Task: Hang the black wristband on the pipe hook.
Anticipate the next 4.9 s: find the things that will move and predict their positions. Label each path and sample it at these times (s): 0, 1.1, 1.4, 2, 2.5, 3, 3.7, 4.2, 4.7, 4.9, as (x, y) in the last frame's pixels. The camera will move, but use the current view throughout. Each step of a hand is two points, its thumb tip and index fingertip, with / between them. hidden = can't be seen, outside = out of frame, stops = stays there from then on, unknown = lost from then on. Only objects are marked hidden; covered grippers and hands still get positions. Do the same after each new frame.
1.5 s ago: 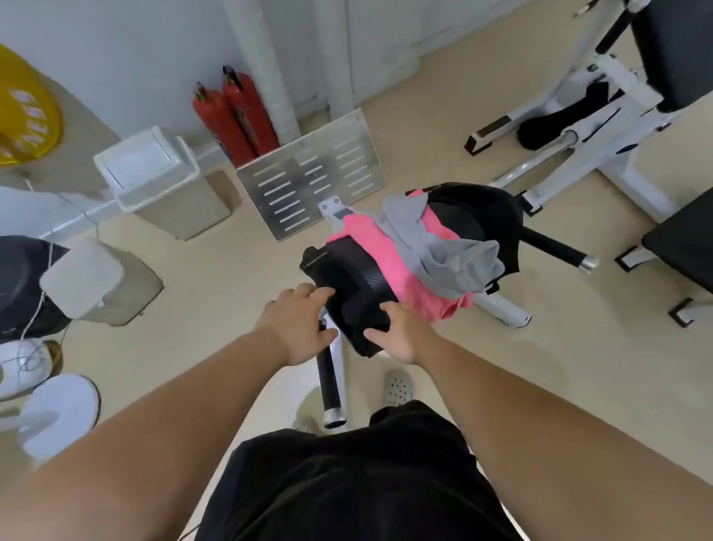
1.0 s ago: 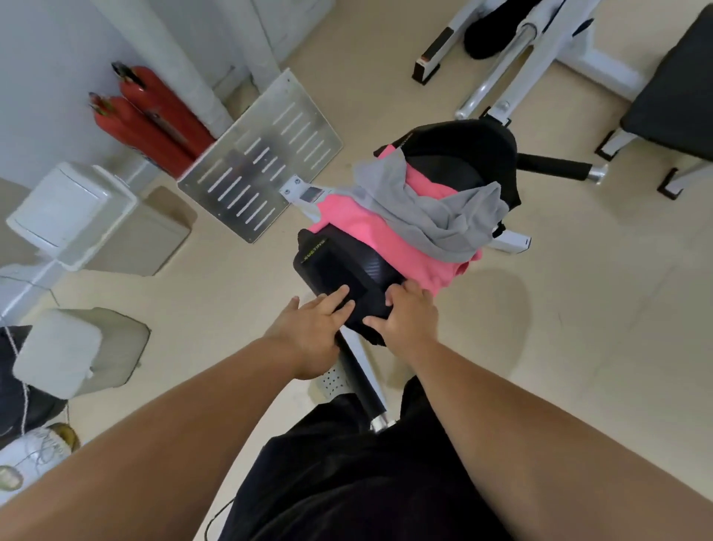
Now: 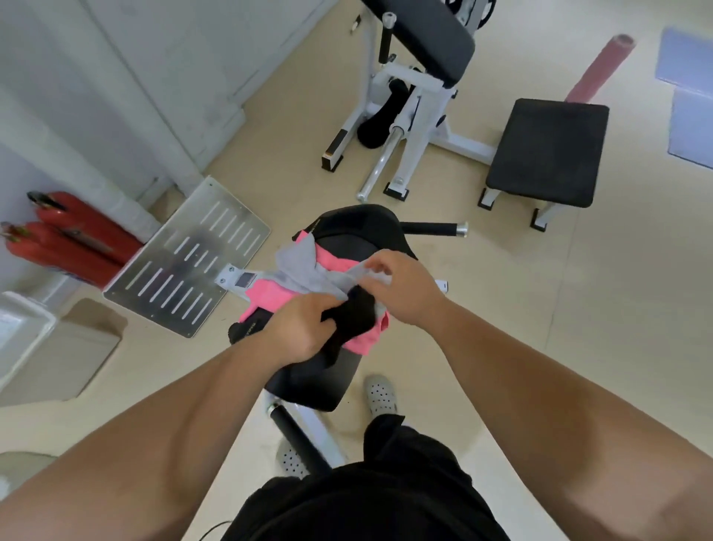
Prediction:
black wristband: (343, 318) (366, 281) (366, 283) (351, 279) (237, 300) outside outside outside outside outside
black wristband: (362, 221) (361, 223) (361, 221) (382, 190) (278, 144) (15, 433) (2, 491) outside outside outside
left hand: (327, 319)/(336, 324) (351, 272)/(354, 262) (350, 274)/(351, 266) (335, 271)/(339, 255) (208, 307)/(225, 295) outside outside outside outside outside
right hand: (362, 277)/(365, 270) (383, 253)/(398, 232) (385, 252)/(396, 239) (399, 175)/(400, 179) (258, 93)/(243, 98) (2, 388)/outside outside outside outside outside

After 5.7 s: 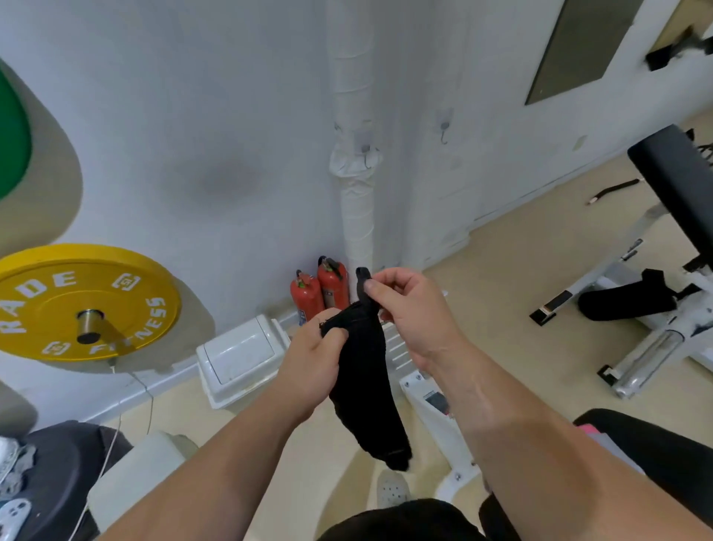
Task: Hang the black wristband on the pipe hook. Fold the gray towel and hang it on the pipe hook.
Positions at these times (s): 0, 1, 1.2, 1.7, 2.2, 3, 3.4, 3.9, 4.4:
black wristband: (359, 379) (383, 244) (395, 232) (426, 228) (426, 214) stops
black wristband: (365, 377) (386, 244) (398, 232) (428, 229) (428, 215) stops
left hand: (342, 328)/(359, 334) (383, 138)/(382, 143) (411, 132)/(409, 135) (435, 149)/(440, 151) (441, 144)/(443, 152) (436, 147)/(435, 153) (424, 137)/(423, 142) (396, 159)/(397, 164) (454, 270)/(454, 268)
right hand: (366, 284)/(366, 287) (384, 133)/(381, 135) (416, 127)/(414, 129) (445, 147)/(446, 156) (450, 144)/(449, 147) (443, 147)/(441, 150) (450, 157)/(448, 156) (427, 182)/(432, 180) (479, 305)/(490, 302)

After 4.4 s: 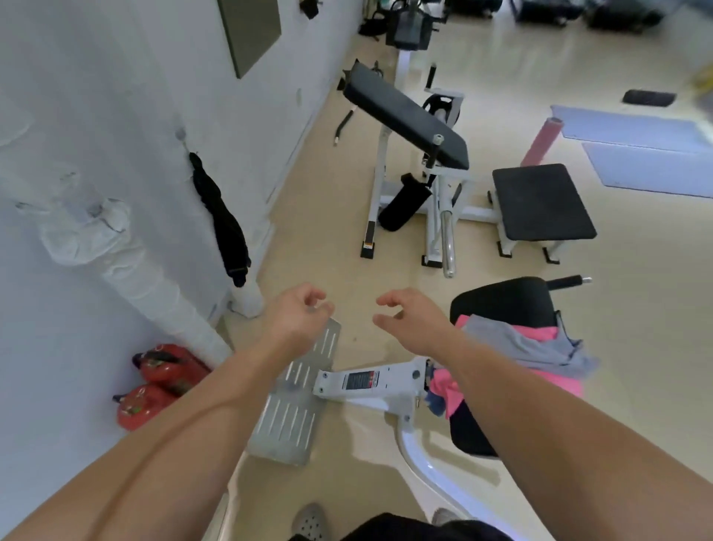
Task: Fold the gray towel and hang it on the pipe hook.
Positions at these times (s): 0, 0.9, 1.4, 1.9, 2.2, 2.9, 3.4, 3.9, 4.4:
gray towel: (529, 348) (586, 331) (575, 332) (620, 322) (712, 324) outside (468, 414) (363, 427) (321, 484)
left hand: (328, 299)/(323, 295) (540, 346)/(529, 326) (545, 363)/(537, 353) (568, 334)/(570, 333) (598, 300)/(627, 308) (562, 306)/(548, 324) (332, 417)/(326, 416) (265, 430)/(264, 431) (322, 406)/(319, 405)
right hand: (374, 316)/(375, 302) (573, 361)/(567, 342) (577, 370)/(570, 369) (601, 332)/(605, 342) (637, 312)/(623, 306) (620, 317)/(627, 330) (531, 290)/(514, 303) (477, 323)/(469, 335) (339, 371)/(338, 382)

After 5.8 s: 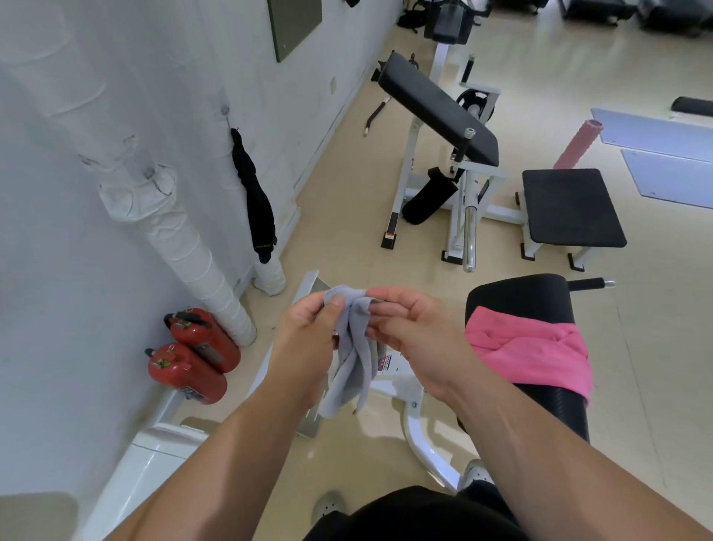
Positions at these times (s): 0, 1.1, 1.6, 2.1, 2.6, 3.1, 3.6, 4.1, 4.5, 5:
gray towel: (352, 348) (366, 380) (338, 362) (321, 339) (346, 323) (376, 319) (372, 366) (358, 388) (374, 384) (347, 333)
left hand: (336, 296)/(356, 299) (360, 327)/(377, 345) (312, 300)/(329, 313) (237, 284)/(255, 291) (248, 282)/(252, 295) (276, 284)/(289, 298) (356, 313)/(384, 320) (352, 328)/(346, 352) (358, 330)/(375, 331) (307, 292)/(326, 296)
right hand: (374, 319)/(363, 299) (359, 328)/(380, 331) (356, 360)/(363, 352) (403, 335)/(411, 334) (434, 274)/(444, 276) (473, 287)/(466, 276) (386, 323)/(373, 312) (364, 336)/(368, 330) (360, 321)/(372, 319) (393, 311)/(399, 306)

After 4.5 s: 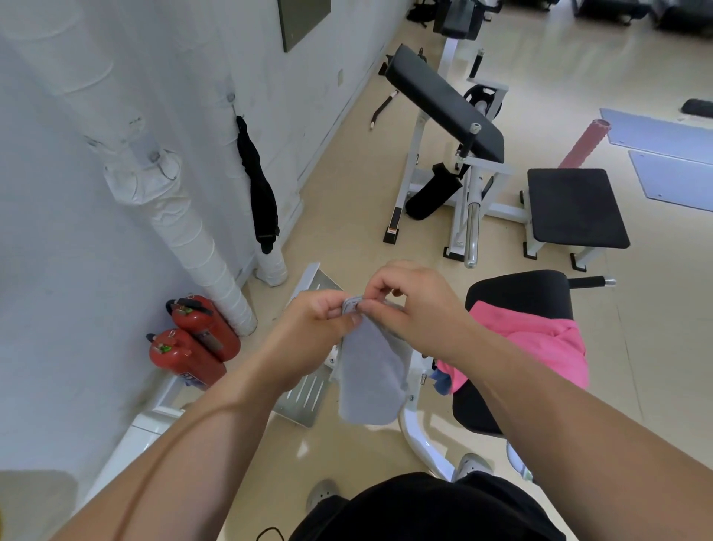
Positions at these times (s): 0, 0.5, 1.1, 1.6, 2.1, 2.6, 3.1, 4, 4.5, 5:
gray towel: (371, 366) (346, 316) (381, 318) (354, 246) (325, 294) (347, 343) (354, 341) (366, 329) (301, 304) (229, 290)
left hand: (357, 313)/(374, 314) (307, 275)/(326, 279) (361, 276)/(389, 268) (321, 203)/(370, 189) (227, 271)/(263, 232) (264, 347)/(283, 304) (364, 354)/(349, 314) (329, 340)/(292, 283) (292, 341)/(278, 280) (213, 305)/(204, 287)
right hand: (359, 304)/(371, 302) (392, 295)/(398, 292) (407, 250)/(412, 235) (373, 317)/(357, 297) (401, 329)/(393, 325) (413, 329)/(394, 316) (358, 328)/(344, 304) (402, 286)/(409, 252) (319, 336)/(310, 270) (257, 302)/(254, 280)

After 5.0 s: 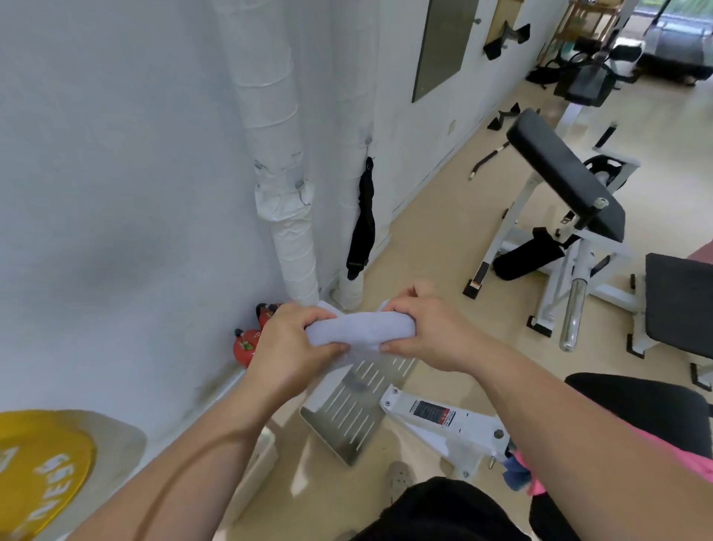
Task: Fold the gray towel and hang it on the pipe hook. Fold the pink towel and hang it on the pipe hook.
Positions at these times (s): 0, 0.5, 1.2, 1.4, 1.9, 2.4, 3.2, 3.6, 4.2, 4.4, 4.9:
gray towel: (361, 331) (347, 230) (301, 189) (299, 196) (298, 197) (298, 201) (298, 197) (304, 194) stops
left hand: (345, 342)/(347, 326) (342, 232)/(329, 214) (307, 200)/(292, 185) (303, 204)/(290, 195) (300, 205)/(288, 199) (303, 205)/(290, 201) (302, 205)/(286, 202) (312, 205)/(283, 190) (344, 216)/(308, 190) (371, 259)/(344, 226) (518, 397)/(498, 346)
right hand: (382, 349)/(381, 325) (367, 215)/(363, 200) (315, 185)/(312, 167) (312, 195)/(309, 178) (309, 202)/(305, 176) (312, 206)/(307, 183) (313, 192)/(308, 170) (320, 195)/(321, 163) (358, 213)/(360, 182) (396, 247)/(403, 214) (563, 413)/(580, 375)

